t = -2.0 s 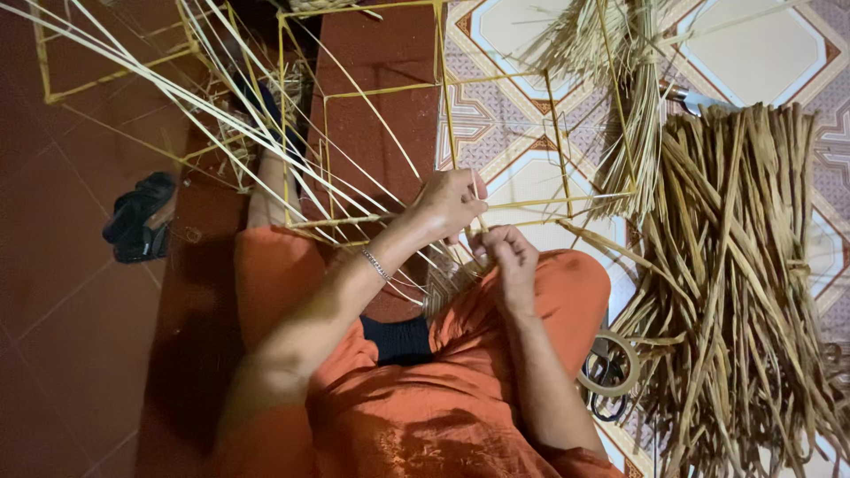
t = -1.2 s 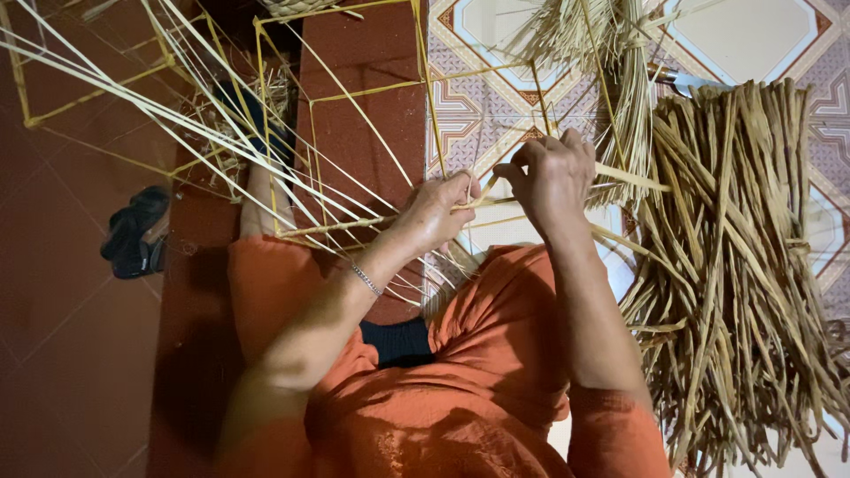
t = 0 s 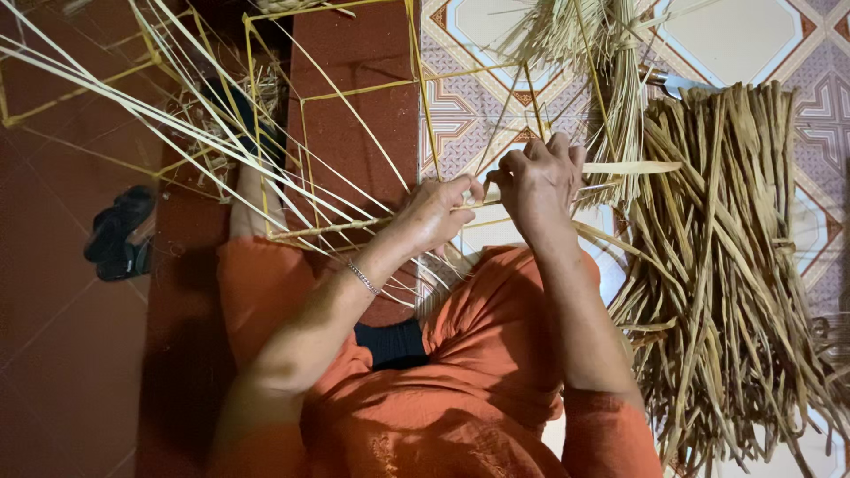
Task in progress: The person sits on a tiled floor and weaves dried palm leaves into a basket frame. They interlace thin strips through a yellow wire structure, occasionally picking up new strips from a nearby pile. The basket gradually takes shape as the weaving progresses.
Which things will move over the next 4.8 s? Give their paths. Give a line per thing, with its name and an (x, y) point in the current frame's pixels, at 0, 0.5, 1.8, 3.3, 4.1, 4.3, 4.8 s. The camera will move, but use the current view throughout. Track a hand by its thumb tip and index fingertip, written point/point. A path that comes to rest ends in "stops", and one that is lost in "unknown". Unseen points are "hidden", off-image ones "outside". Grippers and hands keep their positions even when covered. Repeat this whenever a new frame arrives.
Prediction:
yellow wire basket frame: (422, 112) (421, 115) (395, 116) (392, 116) (407, 112) stops
flat tan dried leaf strip: (598, 167) (488, 223) (487, 251) stops
thin pale palm strip: hidden hidden hidden hidden (434, 294) (425, 273) (406, 270)
left hand: (473, 215)/(480, 201) (469, 217)/(473, 210) (421, 193)/(433, 185) (428, 217)/(436, 210) (464, 221)/(462, 221) (463, 237)/(458, 229) (441, 230)/(438, 228)
right hand: (495, 168)/(505, 160) (490, 230)/(497, 226) (517, 462)/(522, 443) (615, 212)/(616, 214) (413, 321)/(414, 315) (393, 322)/(392, 313) (448, 271)/(453, 267)

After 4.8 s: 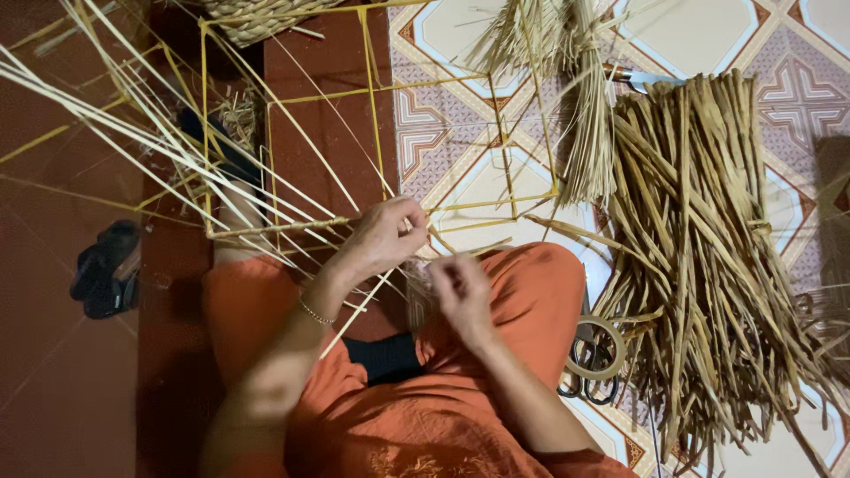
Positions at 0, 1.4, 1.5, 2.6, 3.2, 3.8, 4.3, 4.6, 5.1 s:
flat tan dried leaf strip: (449, 247) (431, 231) (434, 235) (451, 226) (460, 216) (470, 194) (435, 220) (435, 214) (433, 171)
thin pale palm strip: (389, 272) (408, 111) (413, 125) (399, 139) (397, 134) (357, 126) (398, 119) (389, 112) (399, 151)
left hand: (420, 230)/(417, 229) (418, 186)/(418, 193) (419, 192)/(419, 194) (411, 182)/(410, 180) (421, 194)/(417, 182) (434, 199)/(430, 188) (427, 203)/(435, 196) (430, 203)/(435, 199) (434, 202)/(435, 207)
right hand: (432, 271)/(436, 266) (437, 248)/(440, 243) (437, 247)/(438, 247) (471, 232)/(477, 244) (492, 221)/(493, 236) (474, 138)/(457, 140) (492, 181)/(475, 210) (437, 230)/(439, 224) (447, 222)/(451, 218)

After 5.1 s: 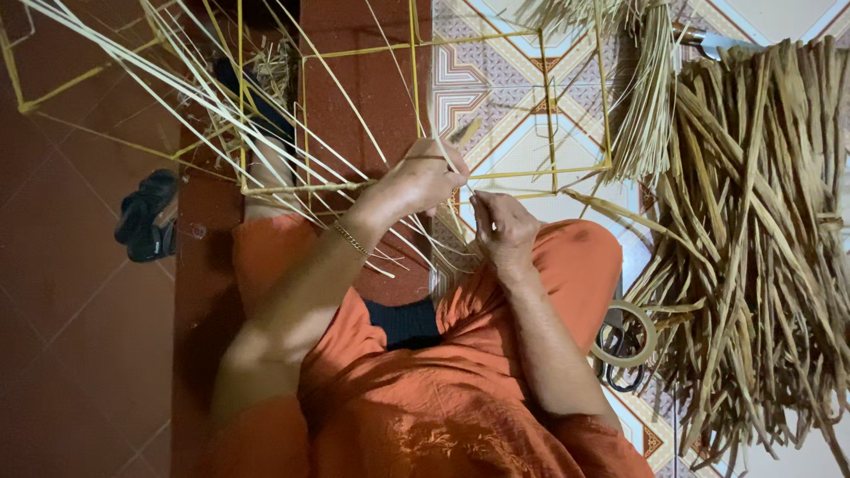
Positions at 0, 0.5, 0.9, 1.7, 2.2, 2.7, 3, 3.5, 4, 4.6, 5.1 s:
flat tan dried leaf strip: (462, 139) (466, 210) (471, 197) (608, 162) (481, 202) (610, 152) (502, 195) (493, 197) (517, 227) (524, 249) (524, 249)
thin pale palm strip: (432, 119) (352, 78) (426, 62) (451, 73) (449, 72) (579, 65) (668, 59) (413, 52) (414, 52) (382, 42) (382, 42)
left hand: (463, 176)/(464, 181) (462, 181)/(464, 166) (472, 173)/(472, 176) (475, 186)/(478, 182) (470, 189)/(473, 173) (473, 189)/(485, 174) (472, 189)/(483, 184) (444, 173)/(443, 159) (488, 178)/(497, 168) (467, 185)/(476, 178) (468, 184)/(477, 178)
right hand: (475, 198)/(480, 194) (470, 212)/(474, 211) (477, 209)/(473, 214) (502, 149)/(519, 141) (486, 218)/(488, 205) (500, 151)/(514, 144) (510, 184)/(517, 181) (491, 214)/(503, 215) (524, 258)/(527, 265) (657, 183)/(657, 187) (640, 199)/(640, 198)

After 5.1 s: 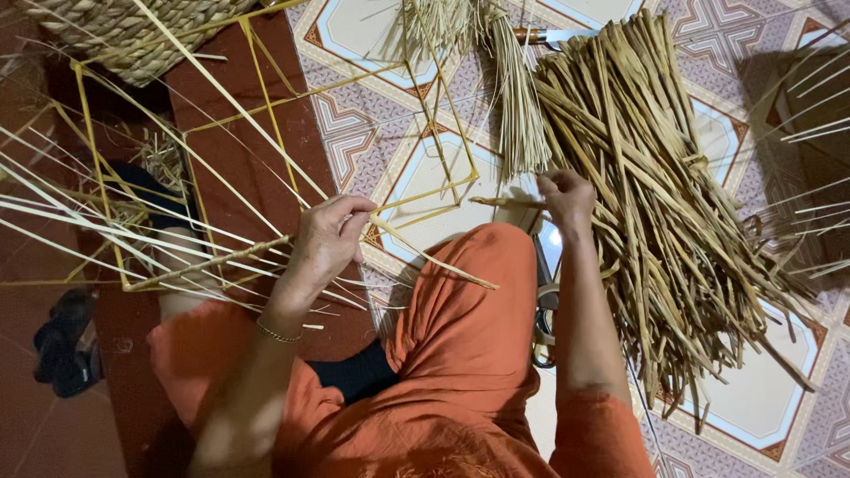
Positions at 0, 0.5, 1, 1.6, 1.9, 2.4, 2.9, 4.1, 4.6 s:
yellow wire basket frame: (272, 133) (277, 132) (272, 129) (265, 135) (250, 165) (250, 165) (277, 141) (290, 135) (288, 133)
flat tan dried leaf strip: (436, 262) (436, 262) (436, 262) (436, 262) (436, 262) (397, 249) (396, 247) (394, 251) (390, 253)
thin pale palm strip: hidden hidden hidden (398, 310) (298, 345) outside (263, 167) (222, 94) (199, 95)
left hand: (368, 216)/(376, 208) (365, 218)/(373, 211) (365, 218)/(374, 211) (379, 223)/(380, 211) (388, 261)/(395, 254) (203, 224)/(220, 207) (364, 186)/(366, 179) (372, 192)/(371, 200) (370, 191)/(373, 186)
right hand: (543, 180)/(543, 178) (538, 127)/(543, 119) (542, 129)/(543, 132) (442, 282)/(436, 277) (374, 350)/(372, 345) (419, 255)/(420, 244) (423, 250)/(427, 244) (433, 249)/(436, 243) (444, 227)/(438, 219)

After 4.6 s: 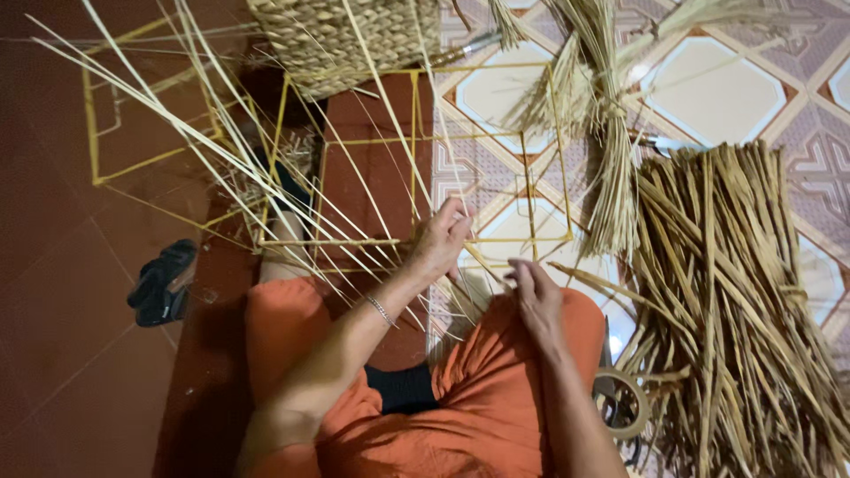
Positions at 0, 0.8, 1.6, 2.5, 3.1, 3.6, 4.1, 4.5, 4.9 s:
flat tan dried leaf strip: (491, 271) (527, 298) stops
thin pale palm strip: (438, 113) (400, 133) (387, 133) stops
thin pale palm strip: hidden hidden hidden hidden hidden (572, 330) (518, 281) (509, 225) (478, 219)
left hand: (469, 221)/(472, 218) (470, 238)/(469, 219) (471, 246)/(466, 256) (469, 250)/(470, 253) (471, 251)/(468, 254) (481, 254)/(477, 230) (505, 306)/(510, 288) (466, 301)/(474, 300) (472, 279)/(478, 271)
right hand: (517, 272)/(511, 263) (505, 263)/(506, 259) outside (606, 156)/(611, 158) (610, 207)/(609, 208) (570, 348)/(563, 346) (459, 373)/(466, 370) (442, 369)/(444, 362) (460, 348)/(454, 342)

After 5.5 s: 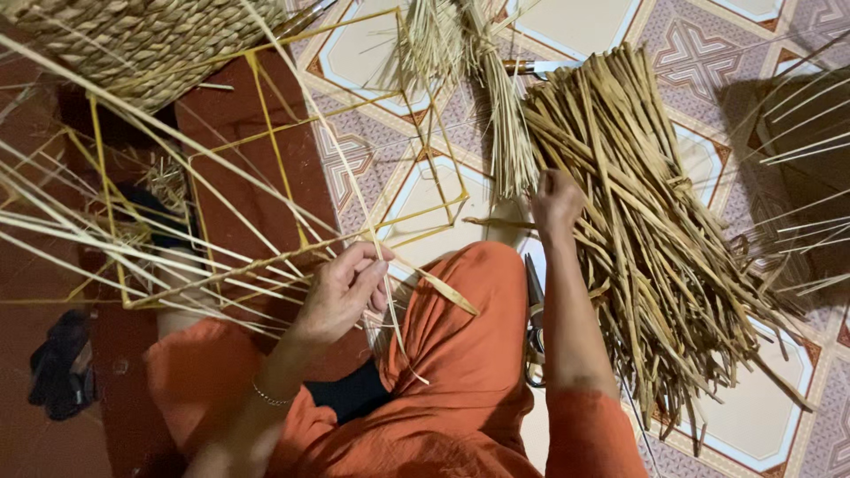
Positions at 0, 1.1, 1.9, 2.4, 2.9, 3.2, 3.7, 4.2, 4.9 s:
thin pale palm strip: (348, 173) (360, 166) (415, 232) (350, 201) (409, 285) (397, 284) (368, 192) (255, 92) (262, 155)
thin pale palm strip: hidden (523, 264) (425, 279) (414, 316) (437, 285) (435, 266) (431, 265) (419, 296) (604, 86)
left hand: (383, 265)/(392, 260) (387, 267)/(396, 255) (414, 284)/(414, 259) (399, 301)/(402, 282) (409, 330)/(417, 316) (405, 329)/(407, 313) (389, 335)/(392, 313) (331, 363)/(335, 337) (277, 376)/(268, 363)
right hand: (545, 172)/(544, 173) (511, 233)/(512, 241) (404, 350)/(407, 348) (394, 353)/(399, 348) (409, 387)/(400, 373) (483, 358)/(471, 342) (404, 355)/(402, 331) (446, 357)/(435, 333) (580, 129)/(579, 105)

